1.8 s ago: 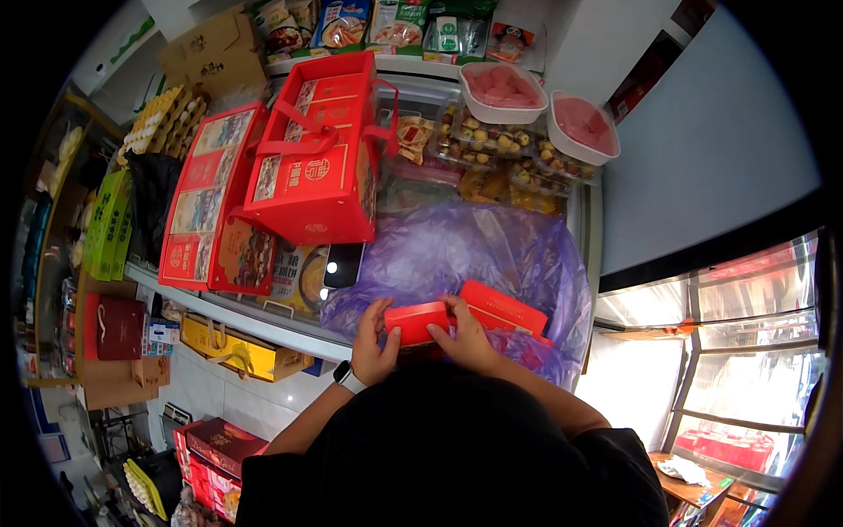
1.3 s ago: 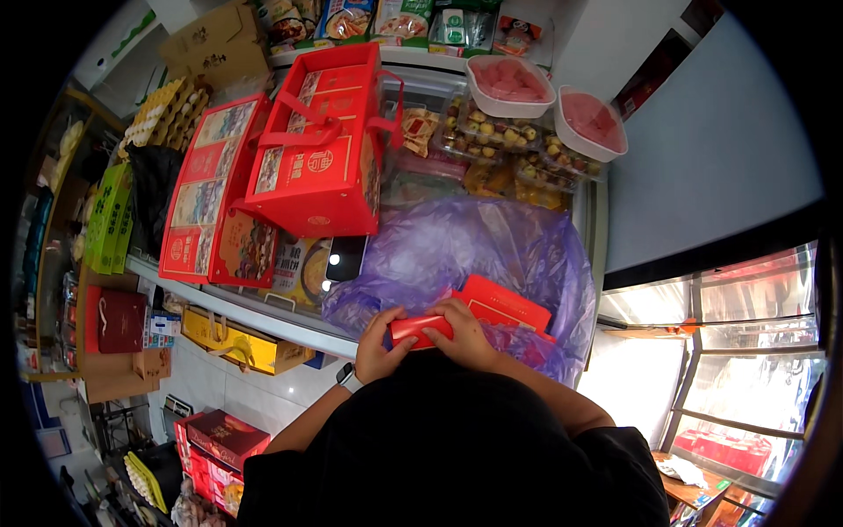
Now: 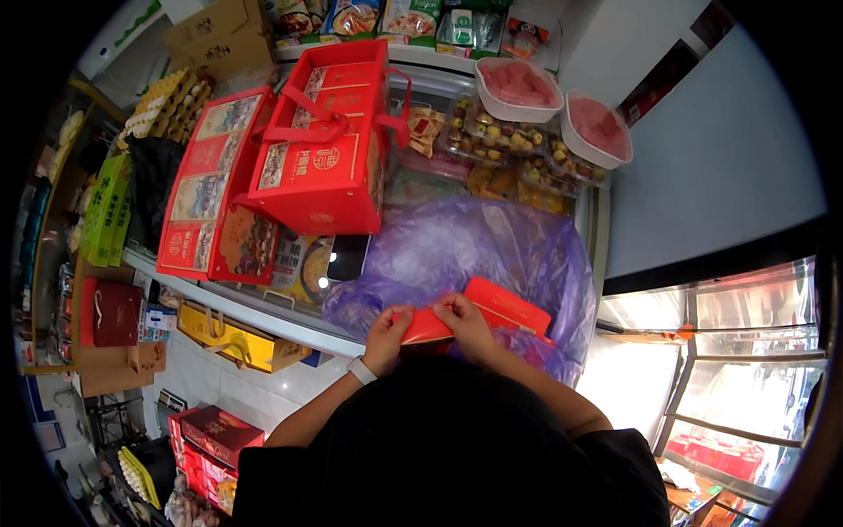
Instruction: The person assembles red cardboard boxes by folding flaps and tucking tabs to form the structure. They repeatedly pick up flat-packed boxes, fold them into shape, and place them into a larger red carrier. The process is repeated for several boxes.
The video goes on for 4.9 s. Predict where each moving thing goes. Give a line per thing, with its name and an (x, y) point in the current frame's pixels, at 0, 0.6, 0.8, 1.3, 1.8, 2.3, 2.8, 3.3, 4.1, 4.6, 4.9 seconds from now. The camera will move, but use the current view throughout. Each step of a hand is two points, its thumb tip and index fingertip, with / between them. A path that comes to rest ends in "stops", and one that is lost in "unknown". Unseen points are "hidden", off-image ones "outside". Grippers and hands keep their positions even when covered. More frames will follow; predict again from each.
small red printed box: (425, 327) (426, 334) (428, 336) (428, 335) (413, 292) (401, 218) (319, 81) (324, 104) (314, 127) stops
tan snack packet: (424, 130) (424, 130) (424, 130) (424, 130) (424, 130) (424, 130) hidden hidden (423, 121) (419, 143) (429, 185)
red ribbon carrier handle: (329, 128) (329, 128) (329, 128) (329, 128) (329, 128) (329, 128) (210, 125) (194, 128) (329, 140) stops
left hand: (406, 313)/(414, 310) (413, 316)/(420, 313) (412, 316)/(422, 314) (416, 317)/(422, 313) (386, 260)/(380, 242) (329, 197)/(328, 158) (217, 113)/(212, 99) (189, 120)/(185, 110) (249, 211)/(270, 170) (292, 218)/(303, 175) (305, 217)/(313, 171)
right hand: (435, 307)/(433, 306) (438, 313)/(441, 316) (442, 314)/(448, 315) (438, 309)/(438, 310) (451, 267)/(439, 255) (429, 223)/(442, 191) (348, 84)/(351, 64) (338, 98)/(337, 100) (407, 145)/(441, 133) (403, 164)/(427, 154) (430, 172)/(423, 174)

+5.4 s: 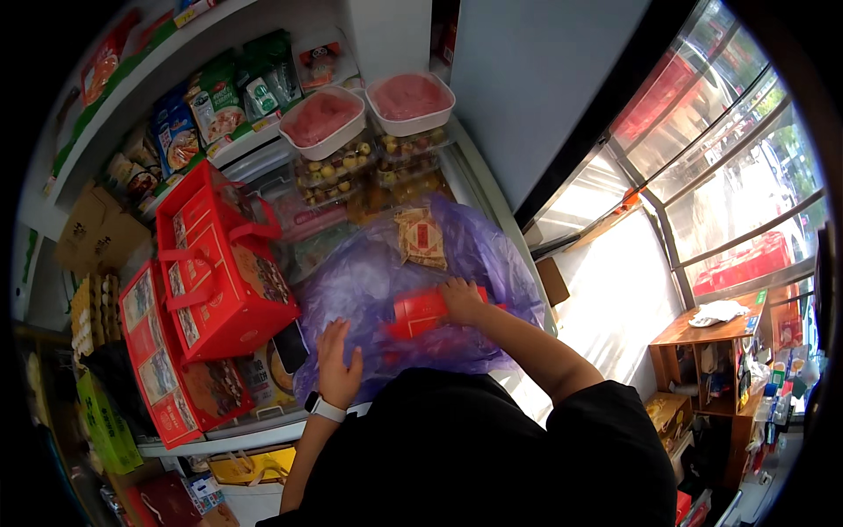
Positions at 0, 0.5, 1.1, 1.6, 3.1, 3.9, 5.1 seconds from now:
small red printed box: (428, 310) (420, 275) (409, 333) (425, 421) (338, 431) (287, 355) (383, 358)
left hand: (353, 350)/(343, 322) (348, 341)/(321, 310) (355, 331)/(353, 305) (386, 349)/(440, 324) (371, 358)/(305, 310) (293, 339)/(291, 289) (320, 306)/(335, 301)
right hand: (441, 317)/(440, 285) (459, 255)/(453, 241) (440, 276)/(431, 271) (453, 380)/(432, 372) (439, 367)/(439, 334) (353, 336)/(360, 219) (372, 293)/(388, 297)

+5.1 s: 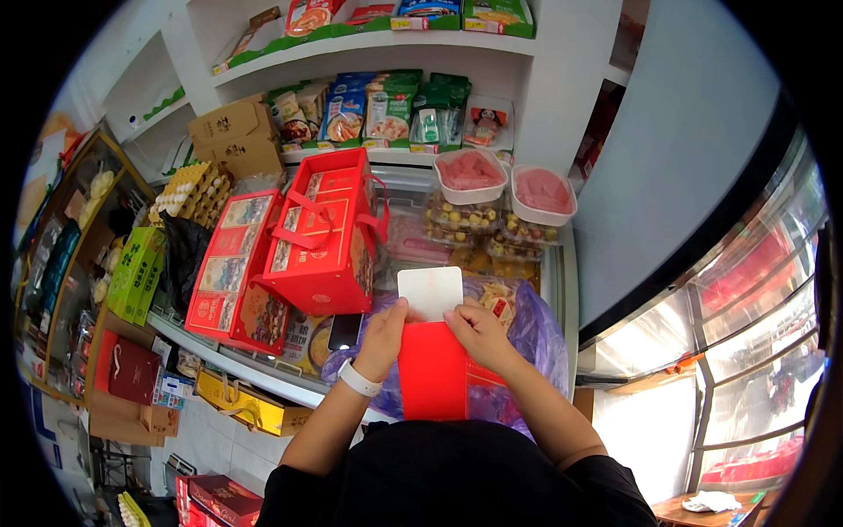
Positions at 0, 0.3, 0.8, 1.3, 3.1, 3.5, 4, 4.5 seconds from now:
small red printed box: (432, 358) (427, 366) (428, 370) (426, 377) (425, 340) (446, 369) (430, 365) (421, 363)
tan snack packet: (498, 306) (498, 306) (498, 306) (498, 306) (514, 274) (456, 274) (479, 309) (474, 290)
left hand: (402, 304)/(414, 309) (408, 297)/(415, 291) (415, 318)/(422, 310) (411, 330)/(422, 332) (405, 329)/(389, 291) (427, 358)/(419, 315) (412, 348)/(410, 316) (403, 342)/(399, 309)
right hand: (445, 317)/(454, 329) (444, 319)/(441, 321) (439, 323)/(430, 315) (439, 334)/(433, 331) (513, 288)/(529, 264) (496, 290)/(485, 259) (495, 328)/(480, 306) (489, 295)/(490, 295)

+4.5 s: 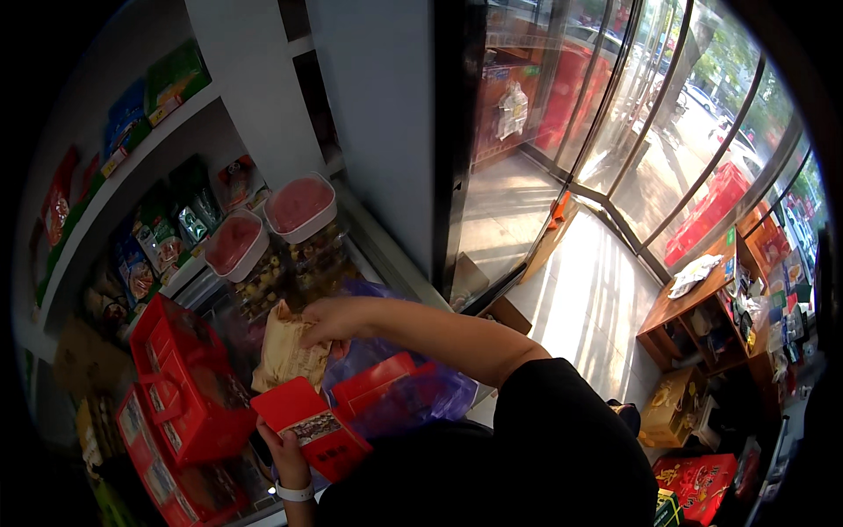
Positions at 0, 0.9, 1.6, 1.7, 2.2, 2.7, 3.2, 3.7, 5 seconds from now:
small red printed box: (316, 430) (340, 425) (321, 421) (326, 423) (330, 431) (335, 431) (337, 433) (352, 431) (353, 429)
tan snack packet: (290, 349) (290, 396) hidden hidden hidden hidden hidden hidden hidden
left hand: (286, 429)/(265, 404) (317, 422)/(296, 392) (281, 420)/(275, 406) (286, 420)/(283, 407) (287, 415)/(292, 404) (290, 412)/(289, 401) (293, 412)/(291, 402) (320, 418)/(314, 414) (331, 428)/(328, 418)
right hand: (300, 345)/(308, 339) (340, 398)/(322, 394) (310, 396)/(302, 385) (312, 401)/(307, 392) (313, 390)/(319, 391) (310, 393)/(306, 386) (307, 397)/(303, 387) (331, 400)/(333, 399) (360, 439)/(343, 411)

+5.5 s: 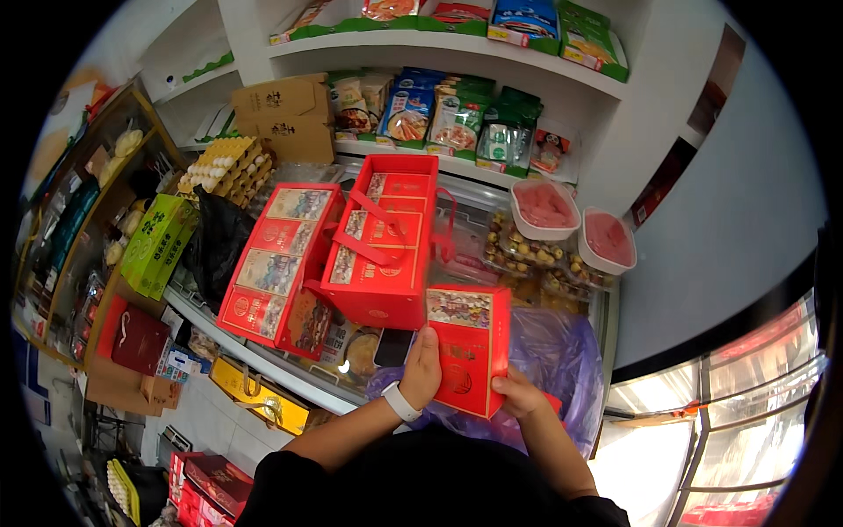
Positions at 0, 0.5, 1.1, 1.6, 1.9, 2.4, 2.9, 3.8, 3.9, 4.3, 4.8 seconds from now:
small red printed box: (468, 349) (415, 187) (390, 202) (390, 197) (394, 177) (400, 198) (383, 193) (393, 195) stops
flat red printed box: (552, 403) (552, 403) (552, 403) (552, 403) (552, 403) (552, 403) (552, 403) (552, 403) (552, 403) (503, 405) (627, 380)
purple plastic bag: (527, 369) (527, 369) (527, 369) (527, 369) (527, 369) (527, 369) (527, 369) (527, 369) (527, 369) (527, 369) (503, 377)
red ribbon carrier handle: (395, 250) (395, 250) (287, 235) (285, 242) (282, 245) (280, 239) (282, 234) (400, 248) stops
left hand: (427, 331)/(448, 322) (380, 283)/(373, 251) (281, 220)/(285, 214) (280, 231)/(286, 225) (279, 235)/(284, 230) (279, 232)/(285, 227) (281, 232)/(287, 228) (361, 314)/(373, 282) (365, 323)/(377, 290) (431, 385)/(445, 359) (419, 312)/(430, 309)
right hand: (496, 378)/(468, 354) (417, 218)/(441, 169) (389, 226)/(390, 196) (394, 219)/(393, 187) (389, 172)/(393, 181) (386, 191)/(411, 196) (369, 179)/(389, 187) (471, 226)/(480, 214) (525, 304)/(534, 300) (519, 417)/(536, 395) (641, 405)/(636, 399)

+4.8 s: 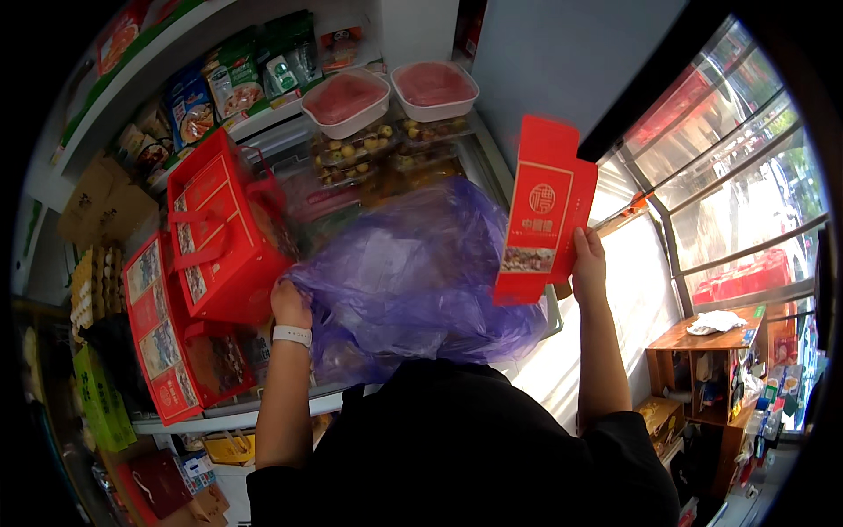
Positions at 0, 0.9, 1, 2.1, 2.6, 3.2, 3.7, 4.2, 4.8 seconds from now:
flat red printed box: (544, 213) (395, 210) (395, 210) (395, 210) (395, 210) (395, 210) (395, 210) hidden hidden
purple plastic bag: (415, 283) (402, 293) (409, 288) (418, 295) (418, 295) (435, 290) (446, 304) (431, 297) (629, 401)
black plastic bag: (116, 356) (116, 356) (116, 356) (129, 274) (618, 381) (471, 260) (459, 294) (489, 330) (535, 387)
left hand: (295, 279)/(303, 269) (292, 295)/(296, 277) (316, 311)/(324, 290) (115, 376)/(121, 348) (339, 327)/(334, 290) (370, 341)/(363, 346) (342, 347)/(297, 317) (333, 313)/(332, 281) (464, 355)/(498, 282)
right hand: (577, 231)/(568, 228) (451, 230)/(437, 229) (392, 294)/(395, 254) (215, 381)/(139, 322) (597, 370)/(588, 330) (433, 294)/(446, 282) (594, 311)/(585, 300) (436, 336)/(438, 316) (601, 411)/(628, 386)

